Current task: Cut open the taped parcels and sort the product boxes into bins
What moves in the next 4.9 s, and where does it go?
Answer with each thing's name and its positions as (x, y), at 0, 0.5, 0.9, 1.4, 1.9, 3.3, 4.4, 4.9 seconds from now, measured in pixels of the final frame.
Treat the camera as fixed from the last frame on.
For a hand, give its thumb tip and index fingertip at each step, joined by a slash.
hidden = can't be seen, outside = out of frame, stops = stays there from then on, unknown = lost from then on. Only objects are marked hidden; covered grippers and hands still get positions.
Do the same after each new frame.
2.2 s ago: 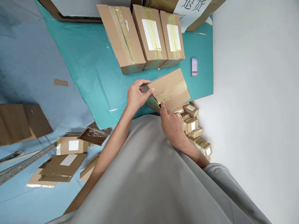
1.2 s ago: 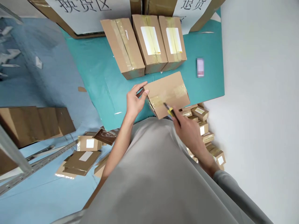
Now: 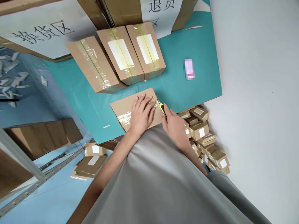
brown taped cardboard parcel: (137, 111) (138, 112) (124, 119) (133, 113) (136, 114) (138, 114) (141, 113) (127, 114)
yellow and black utility knife: (163, 109) (167, 122) (168, 101) (161, 101) (163, 101) (145, 113) (177, 101) (158, 105)
left hand: (154, 108)/(157, 103) (151, 111)/(149, 101) (110, 123)/(88, 112) (103, 122)/(106, 117) (112, 124)/(111, 113) (122, 126)/(119, 116) (121, 115)/(117, 117) (100, 123)/(101, 124)
right hand: (164, 115)/(163, 104) (169, 130)/(169, 120) (162, 101)/(164, 105) (157, 106)/(162, 109) (158, 105)/(160, 97) (146, 113)/(146, 111) (177, 102)/(175, 100) (150, 107)/(156, 109)

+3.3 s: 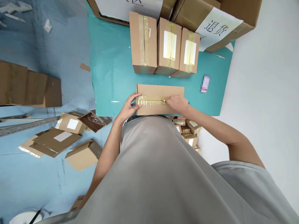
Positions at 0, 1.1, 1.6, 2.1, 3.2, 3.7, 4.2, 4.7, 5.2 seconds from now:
brown taped cardboard parcel: (160, 100) (161, 101) (150, 97) (173, 96) (172, 96) (172, 96) (173, 96) (176, 94) (171, 93)
yellow and black utility knife: (167, 101) (193, 104) (180, 100) (195, 99) (161, 104) (159, 104) (158, 112) (198, 106) (191, 105)
left hand: (142, 105)/(141, 95) (147, 94)/(140, 95) (123, 93)/(120, 95) (152, 89)/(151, 84) (159, 88)/(160, 81) (160, 89)/(160, 83) (160, 88)/(159, 82) (182, 95)/(182, 84) (188, 100)/(188, 99)
right hand: (171, 102)/(168, 101) (194, 105)/(191, 102) (175, 98)/(175, 103) (187, 99)/(192, 105) (158, 106)/(162, 98) (158, 107)/(160, 98) (161, 117)/(161, 108) (196, 106)/(195, 100) (192, 106)/(190, 100)

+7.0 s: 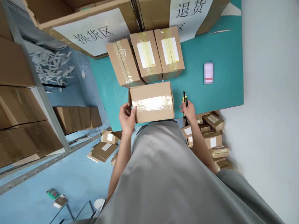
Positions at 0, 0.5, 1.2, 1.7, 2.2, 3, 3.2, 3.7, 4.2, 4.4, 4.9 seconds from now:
brown taped cardboard parcel: (151, 103) (138, 103) (150, 106) (148, 104) (147, 100) (147, 99) (147, 100) (145, 103) (146, 102) (147, 102) (142, 111)
green and pink product box: hidden hidden hidden hidden (152, 101) (152, 101) (152, 101) (152, 101) (156, 99) (158, 95) (136, 98)
left hand: (134, 106)/(128, 103) (110, 111)/(111, 108) (131, 107)/(130, 109) (125, 110)/(124, 107) (127, 112)/(124, 102) (143, 119)/(143, 113) (141, 119)/(139, 114) (130, 118)/(117, 113) (160, 106)/(165, 96) (158, 102)/(159, 95) (119, 92)/(115, 80)
right hand: (183, 101)/(181, 103) (174, 100)/(176, 97) (167, 98)/(169, 97) (166, 99)/(171, 95) (167, 100)/(169, 92) (159, 74)/(165, 76) (159, 76)/(163, 72) (169, 94)/(169, 84) (177, 98)/(179, 87) (176, 97)/(179, 87) (149, 113)/(150, 99)

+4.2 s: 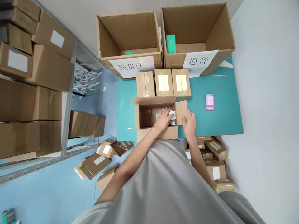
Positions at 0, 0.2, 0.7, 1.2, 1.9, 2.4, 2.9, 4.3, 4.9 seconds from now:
green and pink product box: (164, 116) (167, 113) (152, 111) (148, 114) (149, 117) (150, 115) (165, 112) (166, 112) (166, 110)
left hand: (168, 122)/(173, 114) (166, 118)/(169, 112) (145, 104)/(142, 96) (138, 101)/(137, 100) (135, 117)/(143, 109) (143, 119)/(142, 105) (155, 123)/(157, 111) (164, 127)/(160, 114) (157, 121)/(155, 113)
right hand: (184, 116)/(186, 109) (183, 116)/(186, 108) (161, 124)/(163, 114) (145, 132)/(150, 120) (152, 129)/(151, 126) (156, 132)/(159, 124) (171, 129)/(172, 124) (168, 131)/(167, 123) (170, 127)/(168, 120)

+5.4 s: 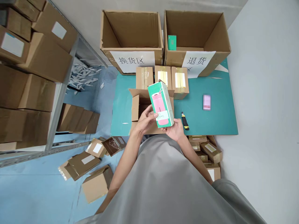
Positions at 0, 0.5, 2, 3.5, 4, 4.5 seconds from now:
green and pink product box: (161, 105) (160, 103) (160, 108) (159, 109) (152, 116) (157, 117)
left hand: (159, 114)/(159, 104) (164, 113)/(155, 105) (150, 120)/(152, 114) (150, 120)/(157, 119) unknown
right hand: (171, 117)/(163, 117) (159, 123)/(165, 110) (165, 104)/(166, 92) (164, 96)/(164, 93) (150, 129)/(151, 124) (156, 129)/(155, 123)

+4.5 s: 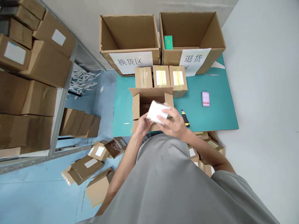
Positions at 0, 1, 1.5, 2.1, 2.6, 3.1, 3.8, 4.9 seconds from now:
brown taped cardboard parcel: (152, 108) (152, 108) (152, 108) (152, 108) (152, 108) (152, 108) (152, 108) (138, 122)
green and pink product box: (157, 113) (156, 115) (169, 105) (160, 99) (129, 73) (101, 22) (112, 46) (112, 46)
left hand: (153, 117)/(154, 112) (162, 94)/(162, 80) (177, 122)/(172, 107) (160, 109)/(152, 108) (128, 76)/(126, 81) (102, 31)/(105, 33) (99, 51)/(103, 54) (120, 132)/(122, 132)
right hand: (157, 123)/(156, 117) (161, 115)/(152, 121) (171, 94)/(160, 97) (161, 84)/(159, 81) (133, 84)/(137, 76) unknown

